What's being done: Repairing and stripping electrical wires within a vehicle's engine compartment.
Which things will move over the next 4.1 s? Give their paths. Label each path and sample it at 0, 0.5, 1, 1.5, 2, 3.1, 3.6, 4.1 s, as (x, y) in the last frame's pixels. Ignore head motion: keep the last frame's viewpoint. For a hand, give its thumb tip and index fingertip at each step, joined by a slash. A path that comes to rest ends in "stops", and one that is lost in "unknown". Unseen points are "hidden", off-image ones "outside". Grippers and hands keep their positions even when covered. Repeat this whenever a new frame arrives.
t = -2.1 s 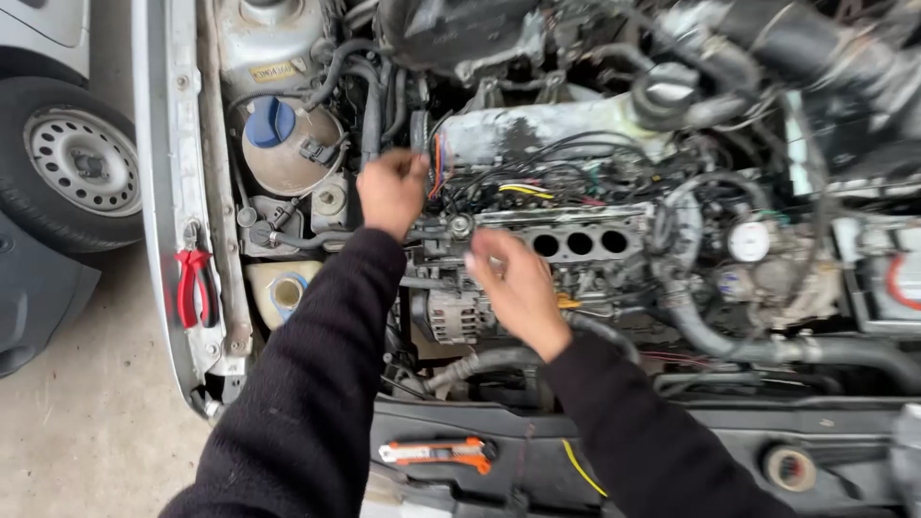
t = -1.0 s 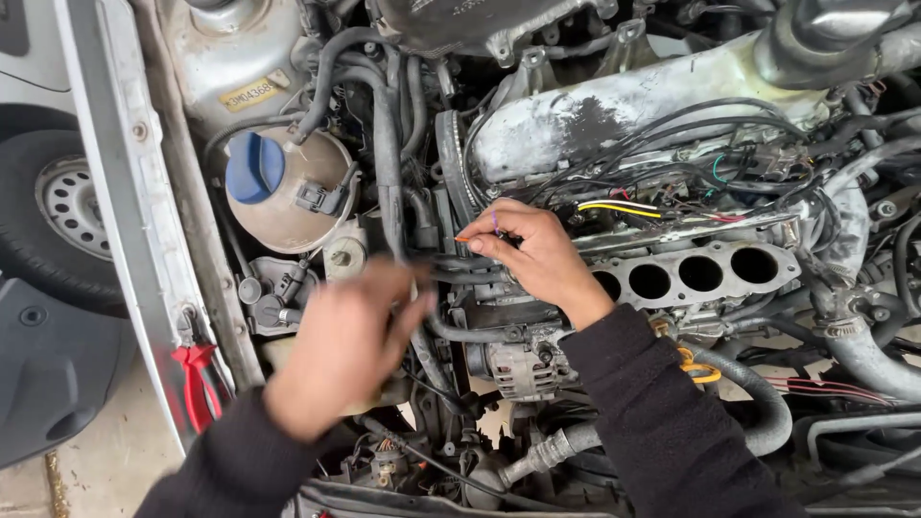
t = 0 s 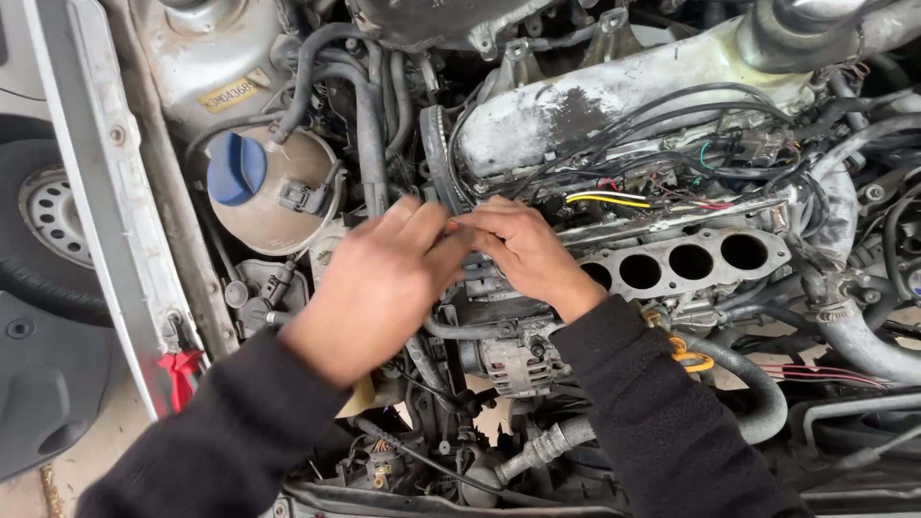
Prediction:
orange and purple wire bundle: (453, 226) (461, 205) (482, 199) (454, 182) (421, 181) (501, 206) (497, 180) (524, 195)
left hand: (451, 277)/(460, 236) (385, 338)/(348, 326) (493, 230)/(484, 210) (471, 212)/(467, 197) (450, 196)/(431, 197) (452, 206)/(415, 178) (494, 208)/(493, 194) (503, 224)/(516, 213)
right hand: (465, 238)/(452, 223) (465, 217)/(451, 222) (493, 198)/(486, 185) (487, 219)/(475, 183) (496, 213)/(485, 177) (497, 210)/(503, 209) (544, 205)/(556, 181) (545, 197)/(558, 166)

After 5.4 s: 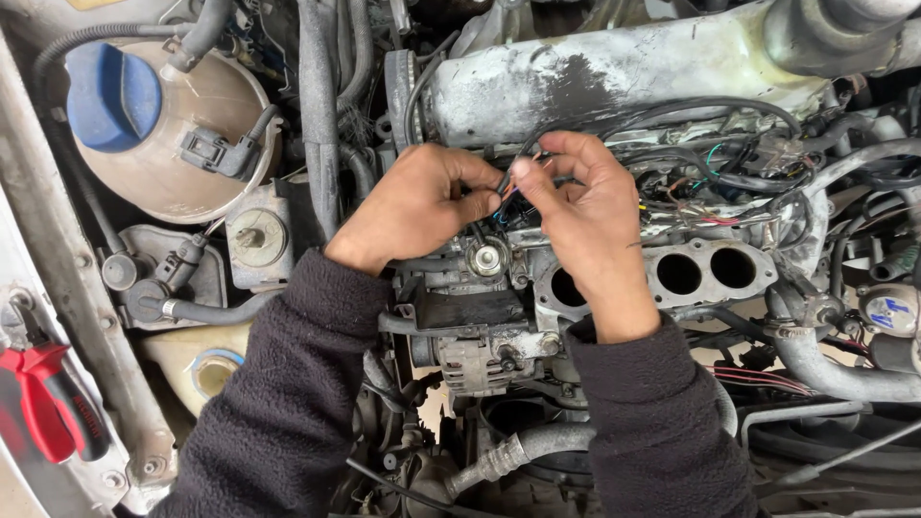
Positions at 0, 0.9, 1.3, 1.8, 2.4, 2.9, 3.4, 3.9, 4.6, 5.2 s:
orange and purple wire bundle: (515, 178) (509, 186) (504, 193) (504, 167) (499, 175) (539, 194) (539, 201) (528, 204) hidden hidden
thin dark wire pair: hidden hidden hidden hidden hidden (617, 191) (597, 198) (591, 204) (613, 199) (617, 190)
left hand: (498, 204)/(502, 189) (490, 212)/(480, 194) (470, 198)/(474, 173) (504, 210)/(494, 187) (493, 199)/(487, 181) (521, 205)/(516, 192) (529, 208)/(516, 197) (526, 212)/(511, 203) (602, 179)/(604, 170) (604, 206)/(610, 189)
right hand: (518, 165)/(535, 144) (511, 193)/(518, 173) (514, 187)/(520, 185) (496, 174)/(510, 155) (737, 257)/(787, 240) (617, 202)/(620, 183) (609, 210)/(609, 194) (606, 215)/(602, 200) (595, 221)/(608, 191) (623, 199)/(619, 186)

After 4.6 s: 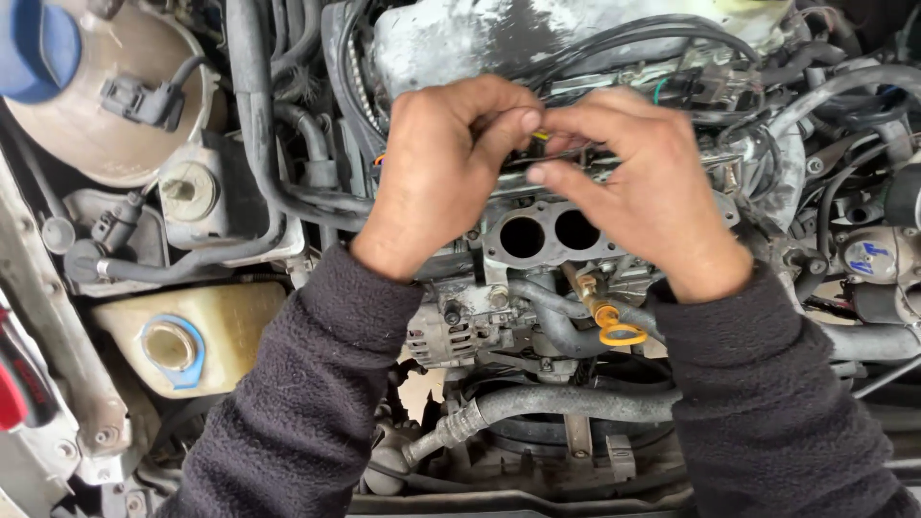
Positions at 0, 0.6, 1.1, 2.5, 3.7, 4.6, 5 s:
thin dark wire pair: (547, 140) (545, 127) (573, 144) (583, 135) (575, 139) (569, 153) (549, 131)
left hand: (529, 117)/(532, 107) (530, 144)/(533, 124) (563, 157)/(556, 126) (551, 154)/(540, 127) unknown
right hand: (533, 167)/(542, 132) (556, 138)/(553, 125) (579, 148)/(584, 127) (594, 136)/(578, 129) (582, 143)/(579, 142) (576, 162)/(576, 162) (567, 147)/(574, 146)

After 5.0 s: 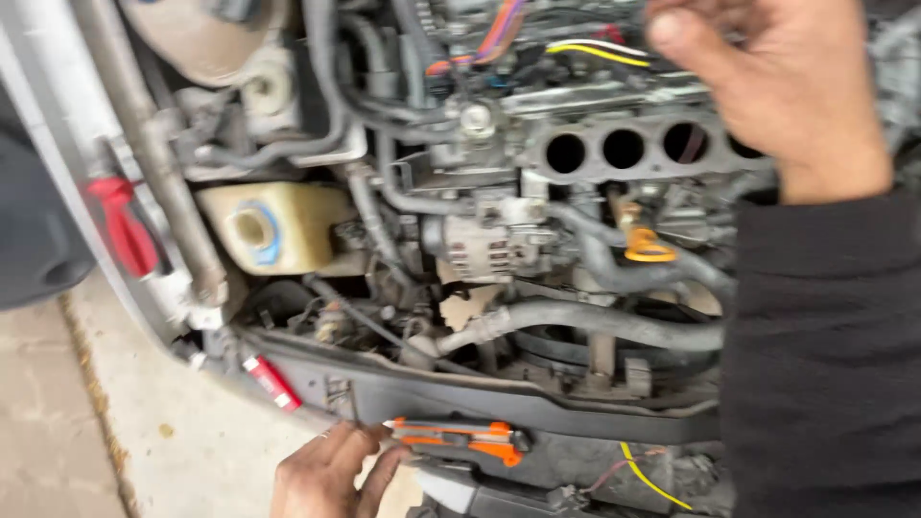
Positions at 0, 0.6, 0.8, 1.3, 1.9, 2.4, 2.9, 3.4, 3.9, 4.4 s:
red-handled cutting pliers: (119, 210) (119, 210) (111, 204) (369, 157) (638, 25) (637, 18) (647, 20) outside outside outside
thin dark wire pair: (648, 20) (630, 42) (630, 29) (644, 8) outside outside (679, 14) (708, 15) outside outside
left hand: (393, 446)/(378, 430) (171, 262)/(146, 275) (149, 220)/(121, 238) (389, 208)/(366, 176) (602, 113)/(576, 88) (595, 106)/(558, 95) (604, 113)/(569, 109) (624, 87)/(590, 78) (542, 33)/(527, 26) (594, 91)/(580, 57)
right hand: (667, 39)/(676, 39) (649, 40)/(649, 26) (639, 34)/(637, 22) (656, 15)/(646, 7) (673, 8)/(664, 1) (665, 4)/outside (639, 35)/(679, 37) (658, 16)/(683, 20) (676, 0)/(697, 5) outside/(677, 0)

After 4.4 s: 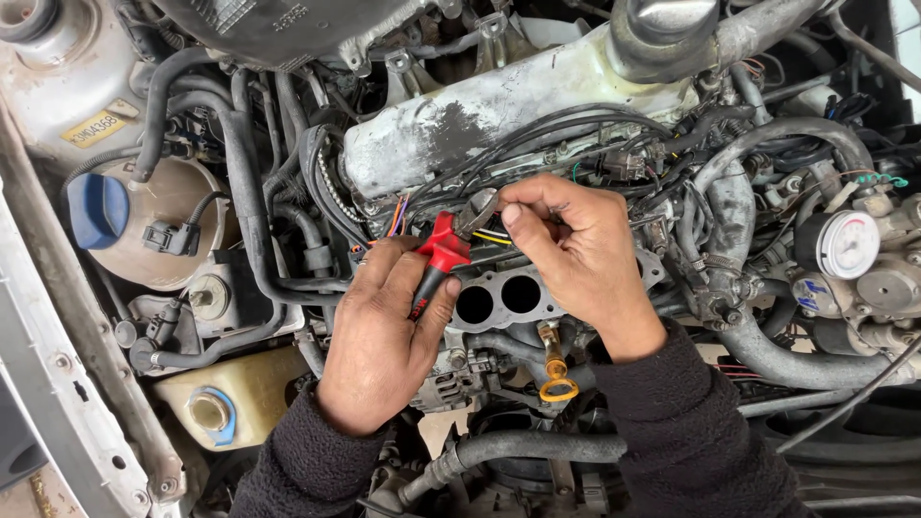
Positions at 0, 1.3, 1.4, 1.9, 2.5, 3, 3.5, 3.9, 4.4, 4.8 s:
red-handled cutting pliers: (443, 249) (416, 248) (326, 235) (436, 254) (445, 261) (367, 210) (482, 211) (293, 183) (448, 251) (453, 249)
thin dark wire pair: (507, 201) (510, 220) (506, 231) (493, 200) (504, 218) (506, 226) (499, 220) (494, 215) (508, 206) (510, 205)
left hand: (452, 285)/(436, 263) (431, 274)/(416, 275) (380, 261)/(374, 266) (446, 285)/(431, 257) (454, 291)/(439, 270) (412, 243)/(395, 224) (493, 255)/(480, 228) (371, 218)/(367, 207) (456, 285)/(445, 252) (466, 286)/(447, 253)
right hand: (507, 209)/(504, 206) (482, 229)/(516, 233) (477, 236)/(517, 234) (502, 206)/(492, 208) (475, 240)/(488, 224) (473, 243)/(489, 217) (506, 238)/(505, 235) (510, 218)/(507, 223) (516, 207)/(515, 210) (513, 209)/(516, 214)

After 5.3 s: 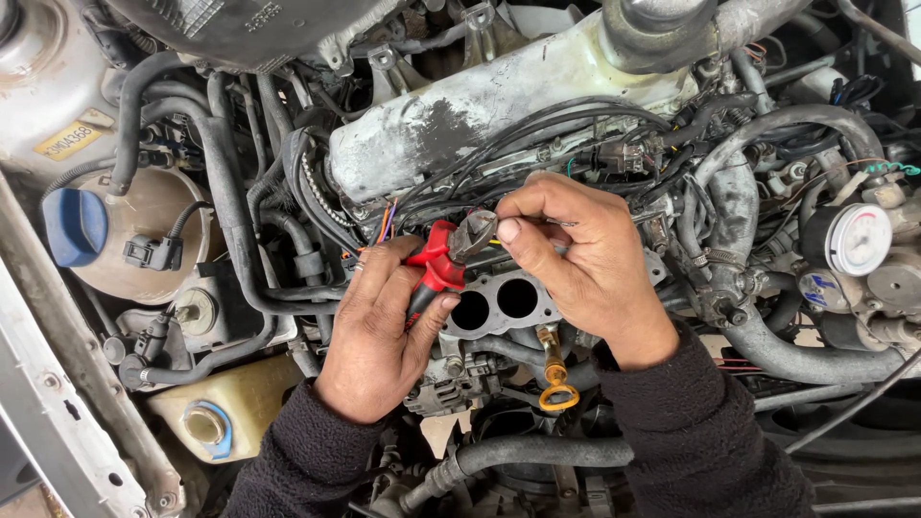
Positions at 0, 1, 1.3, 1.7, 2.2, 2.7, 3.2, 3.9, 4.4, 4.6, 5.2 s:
red-handled cutting pliers: (439, 259) (442, 255) (439, 254) (236, 219) (443, 163) (415, 175) (449, 176) (461, 180) (468, 187) (451, 181) (441, 258)
thin dark wire pair: (515, 217) (529, 224) (529, 222) (515, 202) (498, 211) (503, 207) (511, 197) (511, 204) stops
left hand: (453, 300)/(433, 267) (456, 295)/(433, 260) (455, 291)/(430, 257) (320, 239)/(318, 226) (490, 217)/(480, 207) (479, 228)/(463, 201) (509, 214)/(482, 193) (504, 220)/(475, 194) (504, 220)/(478, 197) (501, 218)/(474, 188) (463, 299)/(438, 266)
right hand: (499, 228)/(506, 224) (494, 236)/(518, 230) (491, 234)/(511, 225) (482, 235)/(511, 216) (496, 224)/(505, 230) (509, 212)/(503, 220) (525, 200)/(516, 214) (523, 206)/(514, 221) (520, 208)/(514, 225) (516, 205)/(512, 221) (506, 208)/(505, 206)

